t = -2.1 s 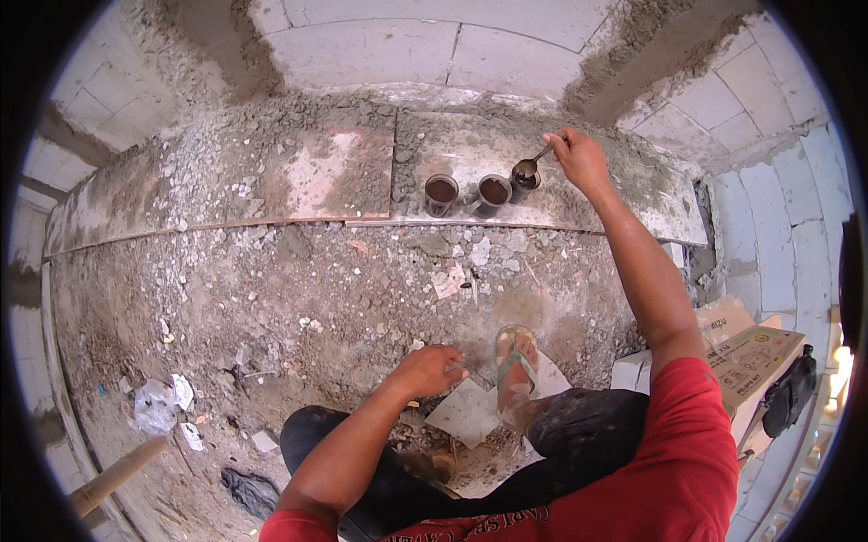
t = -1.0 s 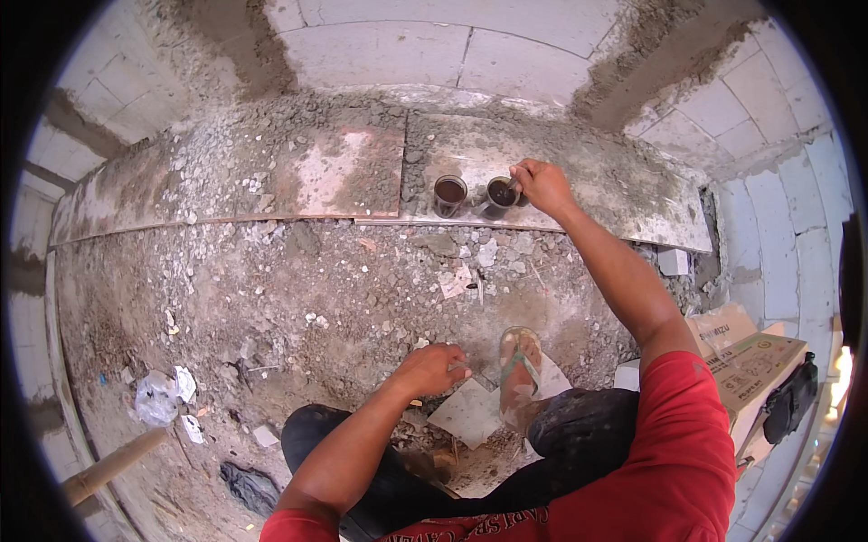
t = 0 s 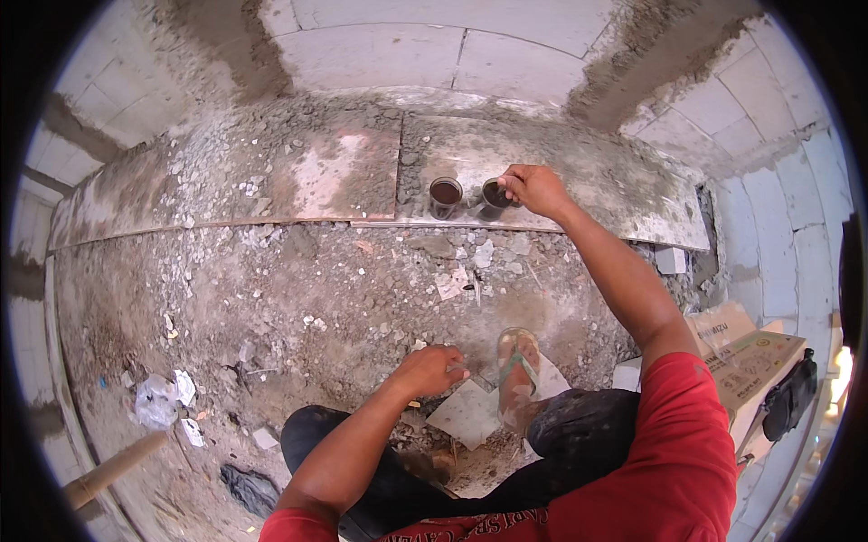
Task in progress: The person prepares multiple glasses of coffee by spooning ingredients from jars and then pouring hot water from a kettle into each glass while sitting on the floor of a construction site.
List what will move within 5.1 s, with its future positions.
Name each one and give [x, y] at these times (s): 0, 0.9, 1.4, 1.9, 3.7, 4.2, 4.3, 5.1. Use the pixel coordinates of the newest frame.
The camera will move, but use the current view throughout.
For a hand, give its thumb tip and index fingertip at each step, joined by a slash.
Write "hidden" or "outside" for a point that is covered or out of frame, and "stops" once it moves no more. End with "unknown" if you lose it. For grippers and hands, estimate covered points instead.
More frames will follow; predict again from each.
metal spoon: [502, 187] [536, 175] [540, 171] [539, 174] [610, 169] [563, 178] [553, 180] [474, 200]
left hand: [466, 374]/[457, 360] [464, 374]/[456, 360] [463, 374]/[455, 360] [464, 374]/[456, 360] [478, 382]/[475, 367] [457, 321]/[450, 314] [477, 290]/[468, 279] [488, 269]/[477, 261]
right hand: [504, 178]/[507, 184] [540, 171]/[541, 173] [546, 156]/[548, 165] [541, 158]/[545, 167] [631, 163]/[630, 166] [587, 194]/[583, 202] [597, 183]/[593, 190] [477, 189]/[480, 189]

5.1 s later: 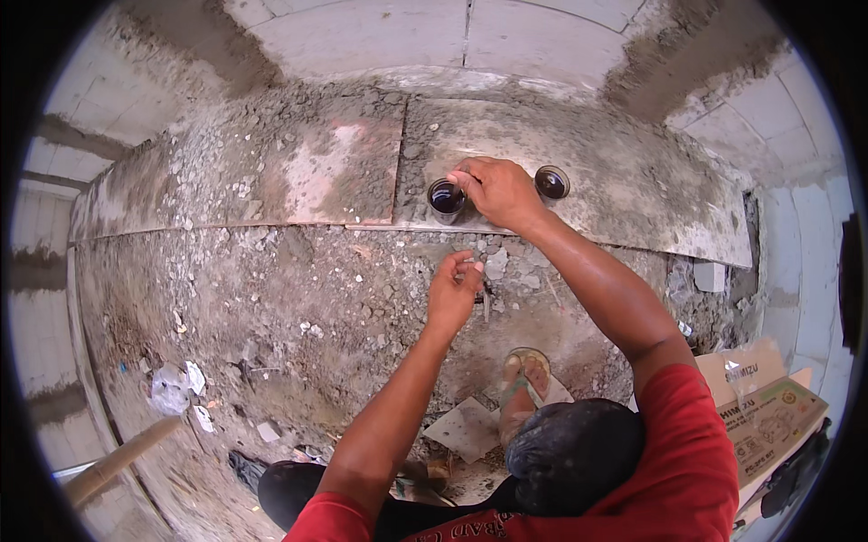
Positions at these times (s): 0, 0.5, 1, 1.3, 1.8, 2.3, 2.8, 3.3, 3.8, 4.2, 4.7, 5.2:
glass coffee mug with handle: [499, 196] [499, 196] [499, 196] [510, 202] [506, 212] [416, 436] hidden hidden hidden hidden hidden hidden
glass cup of coffee: [551, 184] [551, 184] [551, 184] [551, 184] [549, 189] [597, 442] hidden hidden hidden hidden hidden hidden
left hand: [479, 264]/[469, 254] [486, 267]/[477, 256] [497, 243]/[472, 215] [496, 222]/[484, 213] [491, 234]/[494, 247] [421, 460]/[438, 458] unknown
right hand: [454, 175]/[461, 173] [448, 172]/[454, 174] [470, 166]/[476, 157] [561, 185]/[573, 151] [536, 218]/[549, 179] [556, 435]/[616, 329] unknown

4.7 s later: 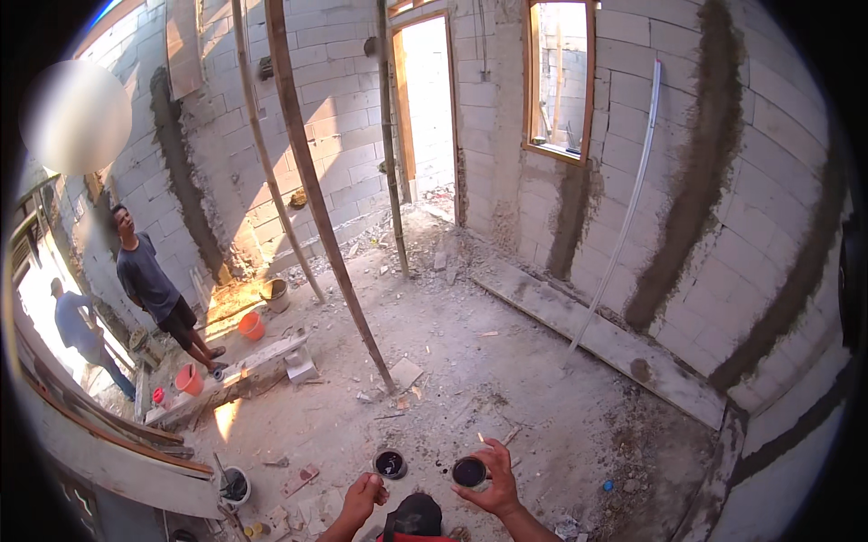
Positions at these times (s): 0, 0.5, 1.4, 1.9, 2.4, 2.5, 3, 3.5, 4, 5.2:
glass coffee mug with handle: [389, 465] [463, 326] [537, 173] [550, 138] stops
glass cup of coffee: [469, 473] [537, 331] [563, 204] [562, 179] [558, 174] [557, 173] [549, 170] [515, 165] [462, 153] [437, 117]
left hand: [374, 475]/[382, 484] [449, 334]/[451, 347] [528, 175]/[530, 183] [546, 138]/[546, 144] [553, 140]/[553, 145] [553, 140]/[554, 146] [539, 153]/[538, 158] [477, 238]/[474, 255] [429, 228]/[423, 239] [417, 163]/[417, 167]
right hand: [454, 488]/[472, 455] [523, 365]/[544, 341] [556, 230]/[567, 216] [556, 203]/[569, 194] [555, 198]/[568, 192] [554, 196]/[567, 191] [547, 195]/[557, 188] [513, 185]/[516, 175] [461, 171]/[463, 163] [433, 132]/[439, 128]

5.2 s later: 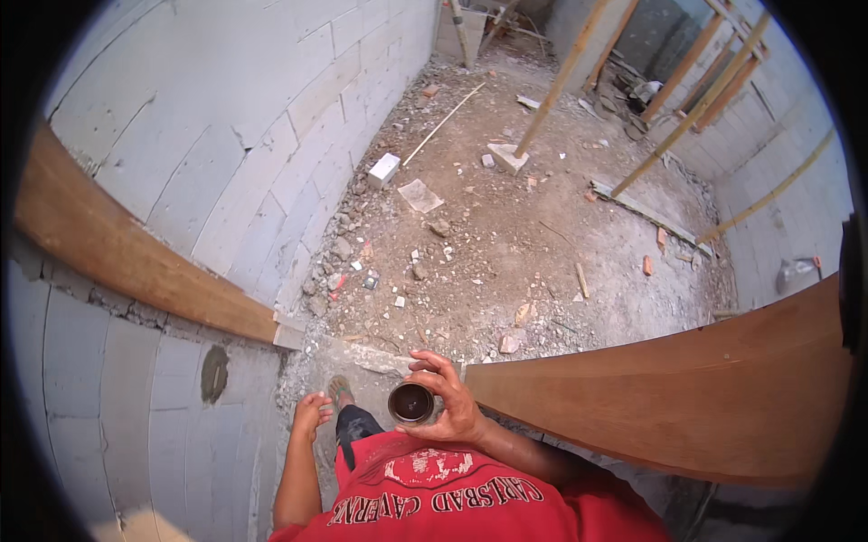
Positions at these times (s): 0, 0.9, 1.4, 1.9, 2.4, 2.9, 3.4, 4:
glass cup of coffee: [412, 402] [487, 144] [574, 112] [633, 102] [655, 93] [669, 91] [687, 103] [700, 108]
left hand: [322, 393]/[324, 393] [354, 250]/[350, 253] [397, 189]/[396, 193] [584, 121]/[579, 125] [561, 118]/[558, 120] [580, 102]/[578, 104] [632, 102]/[629, 103] [647, 102]/[644, 103]
right hand: [403, 428]/[408, 379] [470, 156]/[504, 135] [561, 113]/[581, 106] [622, 101]/[638, 100] [648, 92]/[659, 92] [663, 89]/[673, 92] [682, 101]/[689, 103] [696, 106]/[702, 108]

